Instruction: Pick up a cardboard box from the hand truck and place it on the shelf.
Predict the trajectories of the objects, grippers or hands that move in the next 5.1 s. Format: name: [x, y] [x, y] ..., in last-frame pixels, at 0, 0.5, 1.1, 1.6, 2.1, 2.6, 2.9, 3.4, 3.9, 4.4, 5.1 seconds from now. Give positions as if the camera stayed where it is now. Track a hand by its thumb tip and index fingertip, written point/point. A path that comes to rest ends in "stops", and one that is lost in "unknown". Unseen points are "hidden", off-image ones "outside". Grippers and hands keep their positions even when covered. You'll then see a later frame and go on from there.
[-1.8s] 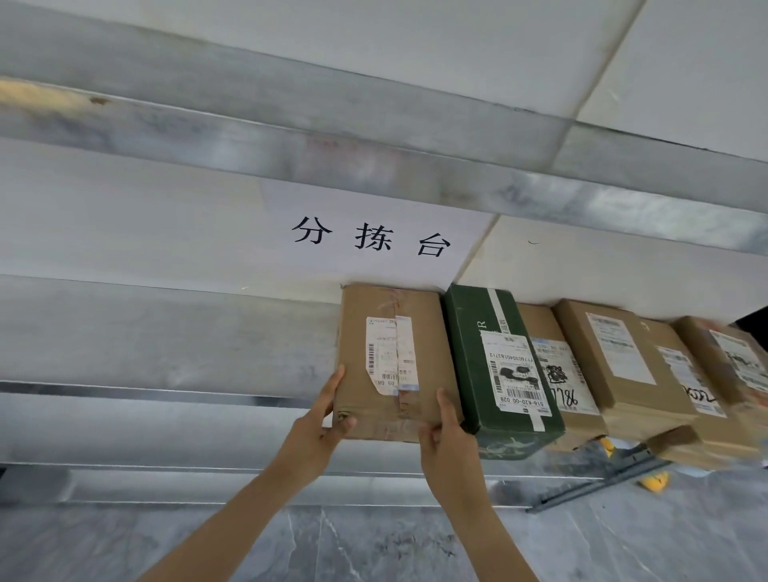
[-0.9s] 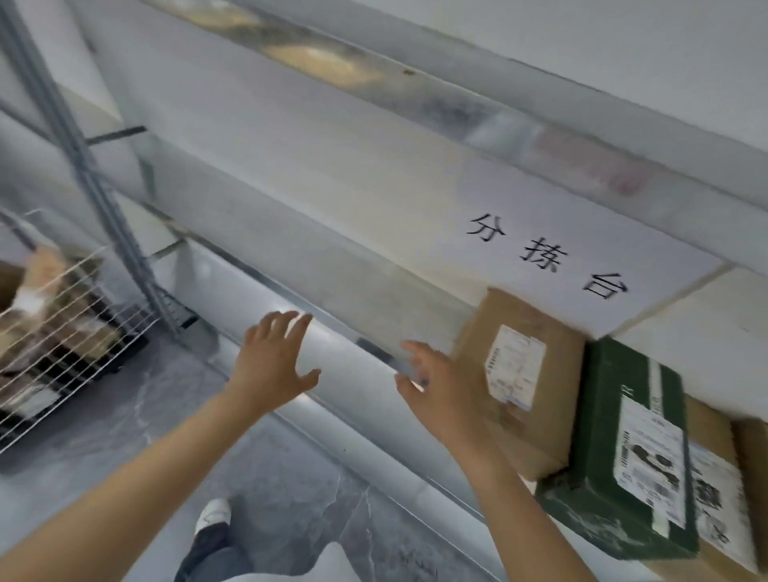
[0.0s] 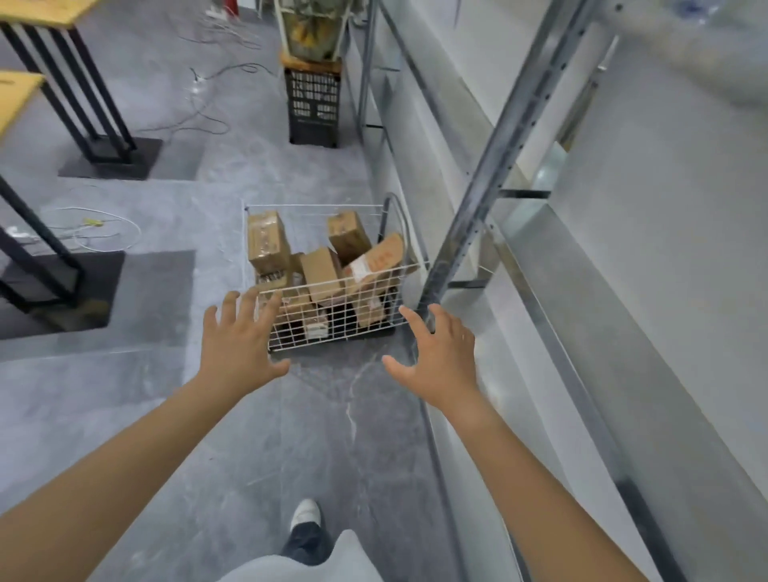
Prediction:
narrow taped box with handwritten number: [268, 241] [268, 241] [268, 241] [268, 241] [268, 241] [269, 241] [271, 245] [276, 243] [285, 228] [313, 161] [334, 113]
left hand: [284, 376]/[269, 305] [257, 297]/[238, 239] [284, 228]/[262, 186] [281, 234]/[263, 206] [276, 248]/[260, 240] [273, 256]/[257, 253] [271, 259]/[264, 254] [297, 247]/[266, 247] [289, 216]/[275, 219] [287, 130]/[312, 156] [328, 98]/[320, 82]
right hand: [384, 354]/[403, 304] [342, 277]/[354, 239] [326, 212]/[328, 193] [299, 225]/[299, 216] [284, 236]/[289, 227] [286, 255]/[271, 243] [291, 259]/[277, 247] [303, 249]/[298, 241] [319, 235]/[320, 228] [322, 138]/[308, 159] [316, 120]/[347, 100]

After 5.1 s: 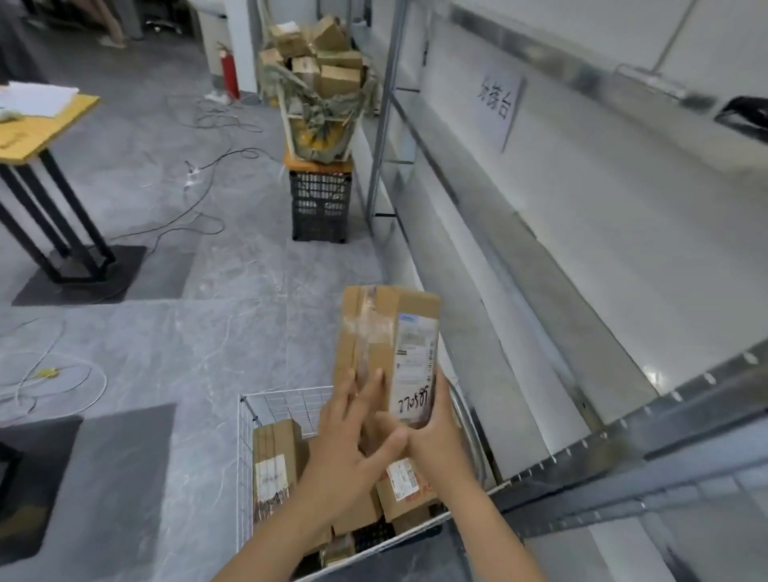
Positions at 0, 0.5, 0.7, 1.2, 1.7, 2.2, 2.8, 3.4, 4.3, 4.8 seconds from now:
narrow taped box with handwritten number: [386, 356] [497, 468] [590, 581] hidden hidden hidden hidden hidden hidden hidden
left hand: [411, 434]/[380, 363] outside/[466, 441] outside/[579, 553] unknown
right hand: [372, 421]/[415, 358] outside/[550, 505] outside unknown

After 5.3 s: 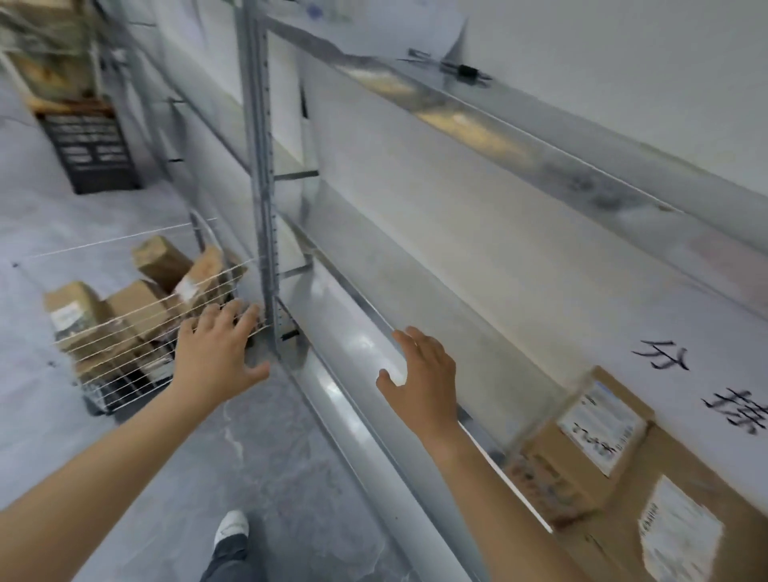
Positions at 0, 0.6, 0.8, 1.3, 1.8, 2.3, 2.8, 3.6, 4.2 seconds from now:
left hand: [270, 367]/[253, 306] [107, 339]/[82, 286] [63, 315]/[32, 263] [24, 321]/outside [39, 246]/[11, 225] [56, 276]/[38, 266] [59, 315]/[45, 302] [32, 300]/[24, 297] [26, 307]/[19, 305]
right hand: [382, 377]/[392, 341] [214, 289]/[228, 255] [164, 278]/[180, 246] [114, 270]/[123, 245] [97, 245]/[106, 236] [97, 265]/[106, 261] [102, 309]/[117, 308] [86, 322]/[105, 322] [61, 315]/[89, 326]

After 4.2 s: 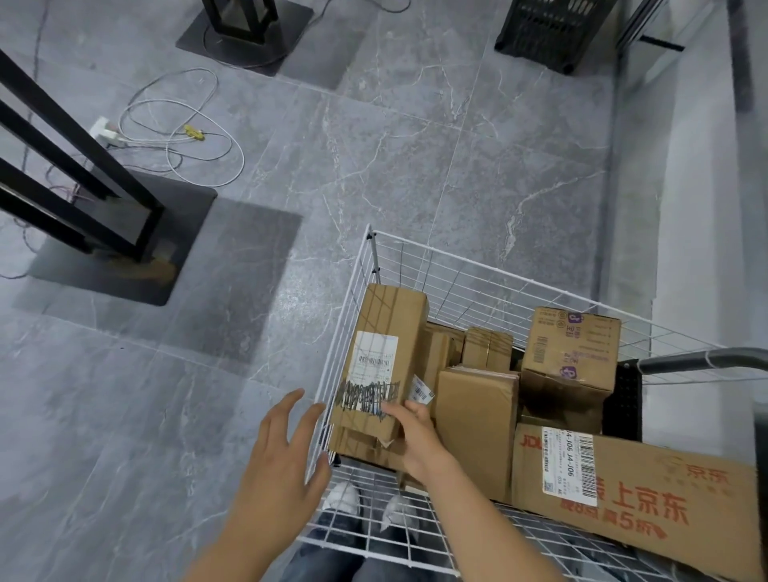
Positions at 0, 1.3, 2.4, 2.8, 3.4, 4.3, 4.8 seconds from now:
long box with scribbled-out label: [379, 362] [331, 335] [340, 331] [356, 333] [642, 240] hidden hidden
left hand: [329, 452]/[325, 404] [278, 437]/[234, 376] [297, 444]/[249, 380] [301, 452]/[266, 381] unknown
right hand: [371, 400]/[392, 400] [309, 374]/[347, 382] [313, 384]/[348, 383] [343, 399]/[385, 370] [694, 411]/[640, 329] unknown

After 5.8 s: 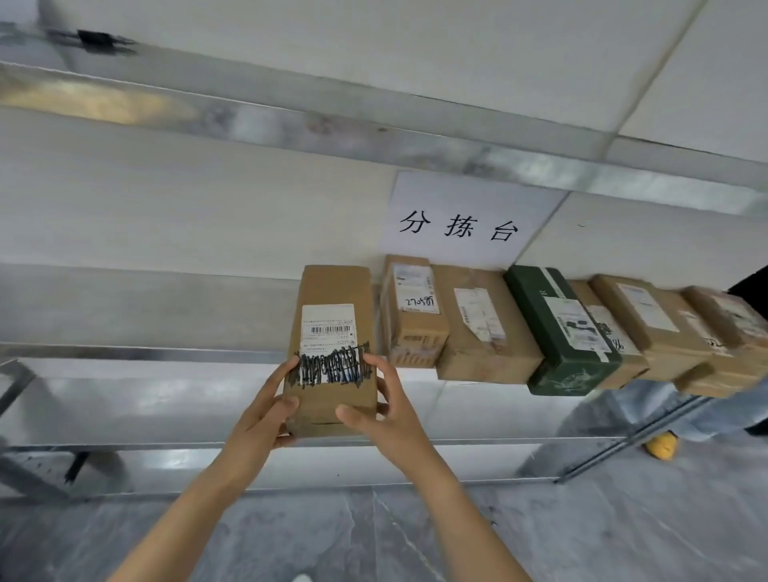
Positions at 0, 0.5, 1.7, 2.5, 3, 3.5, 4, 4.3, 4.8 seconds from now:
long box with scribbled-out label: [334, 348] [356, 323] stops
left hand: [296, 396]/[300, 356] [348, 349]/[342, 326] [136, 533]/[35, 517] unknown
right hand: [334, 409]/[360, 357] [349, 365]/[379, 326] [210, 436]/[180, 384] outside outside outside outside outside outside

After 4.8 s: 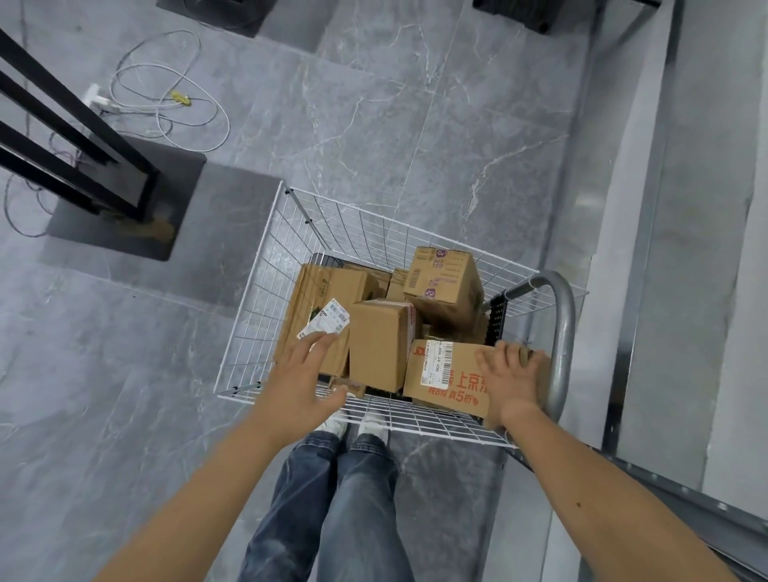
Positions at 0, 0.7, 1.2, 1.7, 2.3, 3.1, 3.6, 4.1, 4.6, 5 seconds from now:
brown box with red Chinese print: [474, 379] [412, 296] [447, 255] outside hidden hidden hidden hidden hidden hidden
left hand: [348, 386]/[337, 333] [390, 371]/[355, 304] [392, 380]/[387, 250] outside/[594, 465] unknown
right hand: [486, 421]/[483, 344] [398, 360]/[474, 301] [473, 373]/[575, 309] outside unknown

